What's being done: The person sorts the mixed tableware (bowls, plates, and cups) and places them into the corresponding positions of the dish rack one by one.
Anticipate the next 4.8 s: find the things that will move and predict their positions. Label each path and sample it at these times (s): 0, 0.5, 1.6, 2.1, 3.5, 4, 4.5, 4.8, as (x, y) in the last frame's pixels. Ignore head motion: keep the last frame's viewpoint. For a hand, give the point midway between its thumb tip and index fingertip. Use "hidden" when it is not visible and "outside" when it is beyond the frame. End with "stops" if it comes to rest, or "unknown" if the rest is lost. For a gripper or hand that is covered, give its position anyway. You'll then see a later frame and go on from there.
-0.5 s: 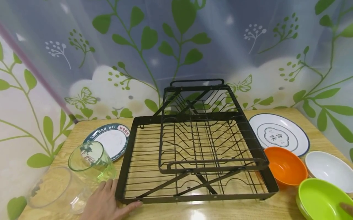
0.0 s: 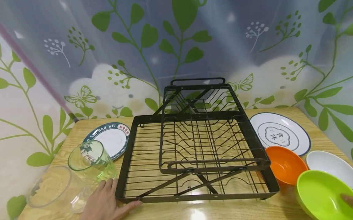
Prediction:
lime green plastic bowl: hidden (304, 178) (268, 163) (263, 163) (249, 161) (243, 162) (239, 162) (240, 164)

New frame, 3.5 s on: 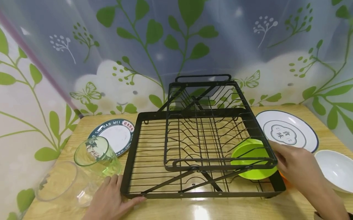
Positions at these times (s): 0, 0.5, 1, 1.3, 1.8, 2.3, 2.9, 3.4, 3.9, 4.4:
lime green plastic bowl: (254, 159) (248, 161) (244, 160) (245, 162) (245, 166) (243, 169) (246, 169) stops
orange plastic bowl: (283, 175) (283, 175) (283, 175) (283, 175) (283, 175) (283, 175) (283, 175) (283, 175) (290, 169) (297, 163)
right hand: (264, 144) (261, 150) (255, 148) (254, 151) (254, 155) (251, 158) (288, 156) (307, 173) unknown

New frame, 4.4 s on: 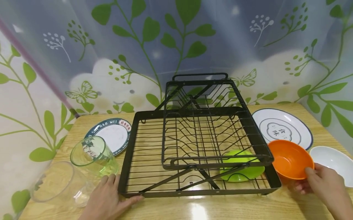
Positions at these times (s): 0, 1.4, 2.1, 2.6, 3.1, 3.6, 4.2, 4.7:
orange plastic bowl: (291, 159) (274, 134) (242, 137) (235, 139) (229, 142) (227, 140) (231, 144) (231, 144)
right hand: (299, 164) (283, 134) (254, 127) (244, 135) (241, 139) (238, 136) (239, 141) (240, 140)

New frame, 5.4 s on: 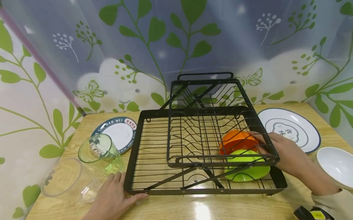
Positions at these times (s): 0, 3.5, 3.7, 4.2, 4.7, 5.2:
white bowl: (336, 166) (317, 154) (309, 147) (291, 137) (287, 134) (284, 132)
right hand: (247, 139) (319, 157) (315, 149) (302, 137) (298, 134) (297, 129)

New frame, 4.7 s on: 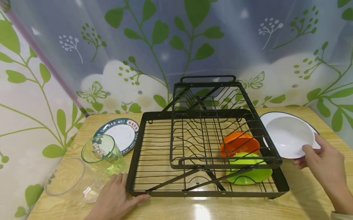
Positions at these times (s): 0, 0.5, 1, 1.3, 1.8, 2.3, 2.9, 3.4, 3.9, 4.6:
white bowl: (289, 137) (286, 135) (282, 132) (279, 131) (273, 127) (256, 123) (240, 123) (234, 125) stops
right hand: (300, 137) (299, 132) (295, 129) (291, 128) (284, 122) (266, 116) (245, 118) (241, 128) (237, 123) (250, 125)

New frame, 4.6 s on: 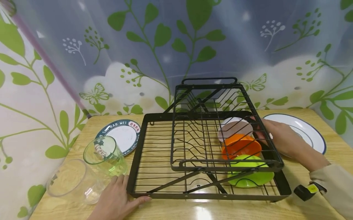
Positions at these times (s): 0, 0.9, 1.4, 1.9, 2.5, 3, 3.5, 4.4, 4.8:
white plate with thin blue rim and Chinese characters: (298, 133) (298, 133) (298, 133) (293, 136) (299, 132) (301, 123) (305, 112) (293, 96) (284, 95)

